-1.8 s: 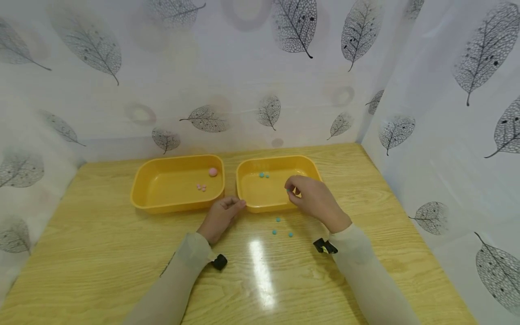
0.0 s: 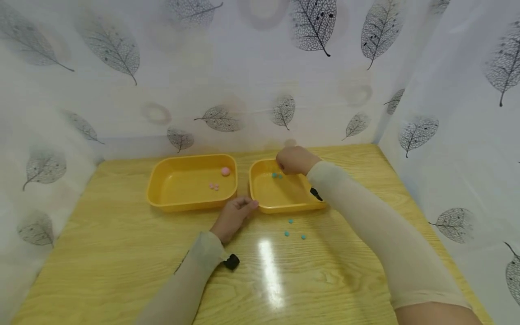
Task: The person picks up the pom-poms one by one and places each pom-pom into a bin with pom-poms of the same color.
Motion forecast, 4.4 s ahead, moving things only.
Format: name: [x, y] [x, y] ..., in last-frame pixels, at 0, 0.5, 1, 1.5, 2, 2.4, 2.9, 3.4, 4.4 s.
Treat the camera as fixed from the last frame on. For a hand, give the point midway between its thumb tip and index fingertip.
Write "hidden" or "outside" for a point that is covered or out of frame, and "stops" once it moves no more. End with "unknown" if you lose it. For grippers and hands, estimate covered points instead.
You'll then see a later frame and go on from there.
right hand: [288, 167] [285, 174] [283, 174] [290, 171] [306, 186] [305, 194] [303, 203] [294, 216] [289, 232]

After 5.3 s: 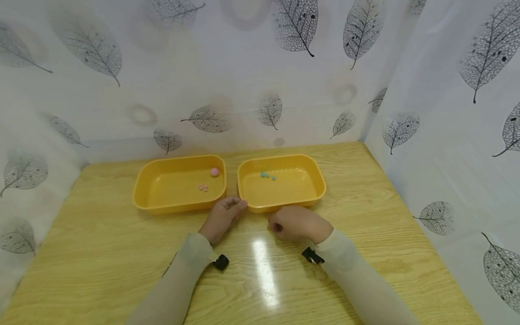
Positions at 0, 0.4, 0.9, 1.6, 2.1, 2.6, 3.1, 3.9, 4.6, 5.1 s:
small blue pom-pom: hidden hidden hidden [277, 212] [282, 194] [288, 187] [291, 183] [297, 177] [293, 159] [279, 159]
right hand: [277, 233] [277, 228] [275, 230] [281, 216] [285, 198] [289, 187] [292, 184] [298, 178] [293, 161] [281, 161]

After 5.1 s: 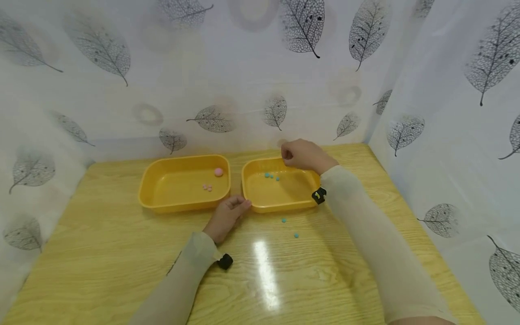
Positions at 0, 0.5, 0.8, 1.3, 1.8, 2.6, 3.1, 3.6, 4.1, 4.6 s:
small blue pom-pom: [284, 160] [282, 168] [281, 172] [279, 180] stops
right hand: [285, 161] [286, 170] [279, 174] [277, 175] [280, 173] [291, 197] [288, 213] [288, 225] stops

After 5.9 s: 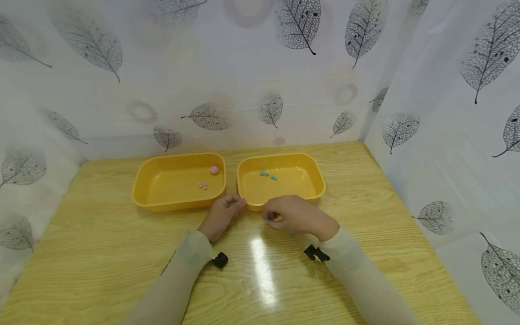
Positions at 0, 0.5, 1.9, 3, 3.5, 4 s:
small blue pom-pom: [265, 219] [266, 207] [286, 181] hidden hidden hidden
right hand: [266, 223] [268, 209] [286, 180] [282, 167] [277, 170] [278, 172]

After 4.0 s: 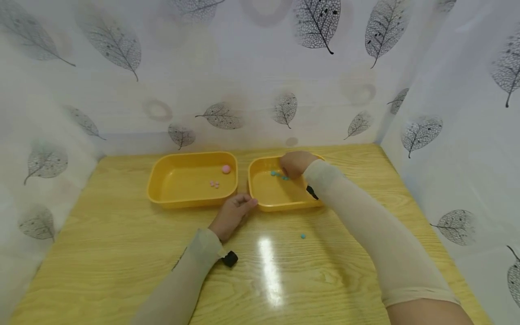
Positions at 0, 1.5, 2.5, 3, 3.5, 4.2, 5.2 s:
small blue pom-pom: [302, 236] [302, 236] [302, 236] [302, 236] [302, 236] hidden [292, 226]
right hand: [290, 173] [310, 194] [304, 211] [306, 225] [308, 231] [302, 235] [296, 230]

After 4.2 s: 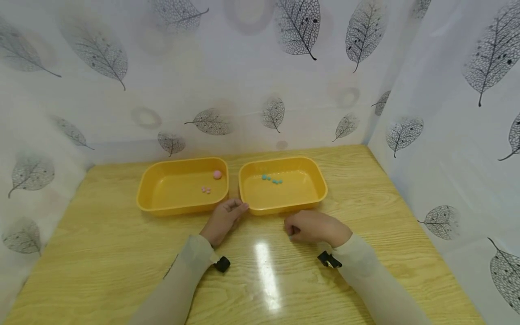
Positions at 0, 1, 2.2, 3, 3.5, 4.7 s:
small blue pom-pom: hidden [283, 228] [295, 188] [308, 164] [285, 160] hidden
right hand: [293, 237] [287, 232] [296, 188] [307, 165] [285, 163] [278, 177]

